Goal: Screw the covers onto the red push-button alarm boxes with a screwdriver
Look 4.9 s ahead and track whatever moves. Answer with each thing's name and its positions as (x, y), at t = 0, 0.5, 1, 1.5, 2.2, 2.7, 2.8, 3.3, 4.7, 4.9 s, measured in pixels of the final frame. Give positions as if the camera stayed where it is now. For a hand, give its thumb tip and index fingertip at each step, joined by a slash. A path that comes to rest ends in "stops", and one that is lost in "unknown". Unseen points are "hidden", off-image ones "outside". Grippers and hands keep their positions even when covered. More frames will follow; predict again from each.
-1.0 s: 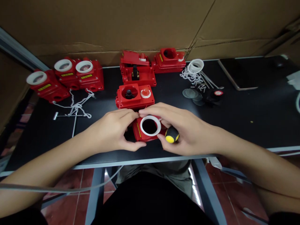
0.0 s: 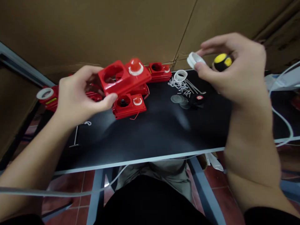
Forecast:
red alarm box cover: (124, 77) (127, 75) (130, 82) stops
white plastic ring: (196, 61) (180, 71) (183, 71) stops
black and yellow screwdriver: (222, 63) (188, 70) (193, 68) (164, 96) (175, 97) (178, 94) (176, 95) (179, 93) (225, 50) (209, 62)
red alarm box with open round hole: (129, 106) (129, 106) (129, 106) (129, 106) (156, 97) (162, 92) (161, 94) (162, 92) (159, 82) (159, 82)
left hand: (116, 95)/(110, 77) (124, 84)/(117, 74) (127, 92)/(120, 80) (113, 87)/(111, 81) (134, 116)/(136, 109) (127, 98)/(131, 93) (126, 95)/(129, 87) (123, 96)/(115, 78) (118, 94)/(112, 81) (114, 93)/(110, 83)
right hand: (191, 67)/(196, 52) (177, 73)/(178, 70) (178, 70)/(181, 70) (150, 100)/(147, 87) (170, 102)/(165, 93) (171, 100)/(169, 87) (169, 102)/(167, 87) (175, 101)/(171, 88) (208, 47)/(199, 49) (195, 62)/(186, 65)

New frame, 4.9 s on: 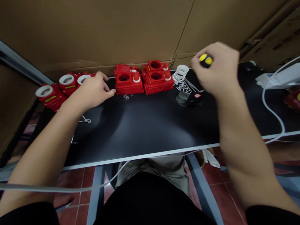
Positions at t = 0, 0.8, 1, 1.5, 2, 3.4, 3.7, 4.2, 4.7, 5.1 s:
black and yellow screwdriver: (206, 61) (155, 105) (155, 106) (157, 106) (157, 106) (158, 106) (157, 107) (153, 112) (168, 99) (169, 105)
red alarm box with white ring: (51, 97) (51, 97) (51, 97) (51, 97) (51, 97) (51, 97) (56, 103) (70, 109) (93, 104) (119, 102)
small metal T-shaped hammer: (63, 122) (63, 122) (63, 122) (63, 122) (63, 122) hidden (41, 102) hidden (153, 104) (173, 117)
white string: hidden hidden hidden hidden hidden hidden hidden hidden (163, 72) (147, 106)
left hand: (113, 91)/(108, 81) (108, 102)/(103, 100) (107, 101)/(103, 102) (73, 87)/(75, 85) (86, 98)/(80, 93) unknown
right hand: (192, 61)/(184, 63) (153, 107)/(147, 100) (154, 108)/(148, 103) (150, 112)/(151, 109) (151, 112)/(151, 110) (151, 112)/(152, 110) (151, 112)/(151, 111) (142, 118)/(135, 99) (144, 111)/(150, 100) (159, 113)/(165, 114)

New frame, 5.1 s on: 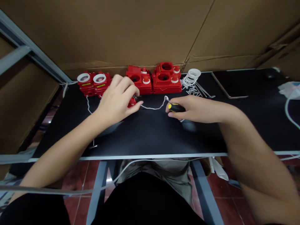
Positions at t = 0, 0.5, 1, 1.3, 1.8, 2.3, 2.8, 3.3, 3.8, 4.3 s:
black and yellow screwdriver: (177, 108) (164, 111) (166, 104) hidden hidden hidden hidden hidden hidden hidden
red alarm box with white ring: (128, 101) (110, 107) (99, 107) stops
small metal T-shaped hammer: (181, 119) (154, 115) (160, 117) (147, 122) (149, 115) (148, 118) (149, 117) (149, 116) hidden hidden
white string: (155, 108) (135, 111) (146, 118) (145, 122) (144, 114) (144, 117) (142, 119) (146, 115) (150, 118) (152, 119)
left hand: (141, 101)/(140, 96) (120, 112)/(120, 104) (144, 116)/(145, 118) (139, 120)/(141, 123) (141, 112)/(144, 117) (141, 117)/(141, 120) (142, 116)/(140, 118) (144, 117)/(142, 117) (149, 119)/(146, 121) (150, 120)/(152, 120)
right hand: (166, 115)/(172, 116) (159, 115)/(154, 114) (160, 108)/(155, 104) (150, 123)/(149, 122) (148, 120)/(146, 122) (148, 121)/(147, 125) (148, 121)/(149, 126) (148, 121)/(149, 125) (146, 122)/(151, 122) (152, 123)/(155, 124)

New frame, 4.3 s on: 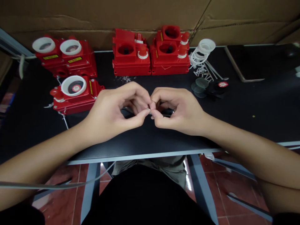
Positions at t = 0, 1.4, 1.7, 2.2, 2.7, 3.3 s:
white string: (150, 111) (146, 115) (146, 112) (146, 113) (145, 115) (143, 108)
left hand: (147, 112)/(151, 113) (142, 110)/(145, 119) (138, 109)/(142, 117) (141, 109)/(144, 113) (140, 108)/(144, 116) (128, 107)/(132, 111)
right hand: (150, 116)/(154, 117) (147, 120)/(151, 119) (149, 118)/(152, 116) (146, 118)/(149, 116) (144, 122)/(147, 118) (149, 116)/(149, 109)

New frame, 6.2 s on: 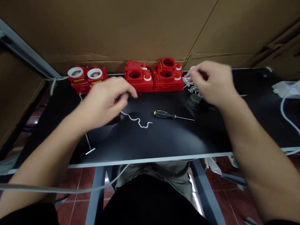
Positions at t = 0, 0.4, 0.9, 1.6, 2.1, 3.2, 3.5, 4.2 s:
black and yellow screwdriver: (172, 116) (167, 114) (180, 109) (171, 117) (167, 112) (190, 91) stops
red alarm box with white ring: (114, 108) (102, 108) (122, 110) (124, 109) (132, 111) (129, 104) stops
white string: (138, 121) (138, 121) (138, 121) (138, 121) (152, 124) (149, 117) stops
left hand: (127, 96)/(134, 99) (113, 115)/(111, 97) (134, 118)/(134, 99) (134, 119)/(136, 97) (141, 123)/(142, 99) (136, 111)/(135, 90) stops

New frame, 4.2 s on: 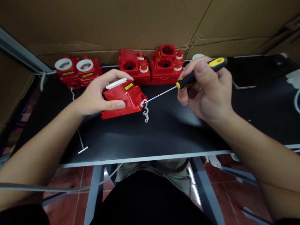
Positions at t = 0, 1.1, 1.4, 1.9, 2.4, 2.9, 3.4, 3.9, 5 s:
black and yellow screwdriver: (187, 81) (170, 103) (173, 100) (167, 101) (169, 103) (166, 104) (166, 106) (170, 105) (168, 103)
white string: (146, 111) (143, 114) (144, 112) (144, 113) (145, 114) (144, 112) (145, 112) (145, 111) (143, 104)
left hand: (129, 107)/(129, 84) (128, 108)/(126, 87) (126, 105)/(125, 87) (127, 106)/(126, 86) (129, 109)/(128, 90) (128, 106)/(126, 87) (129, 108)/(127, 88) (129, 107)/(128, 88) (128, 106)/(125, 84)
right hand: (189, 58)/(186, 78) (158, 109)/(168, 114) (164, 105)/(169, 105) (164, 100)/(171, 107) (162, 110)/(162, 103) (163, 104)/(167, 110) (158, 111)/(164, 113) (160, 113)/(161, 107) (165, 105)/(172, 107)

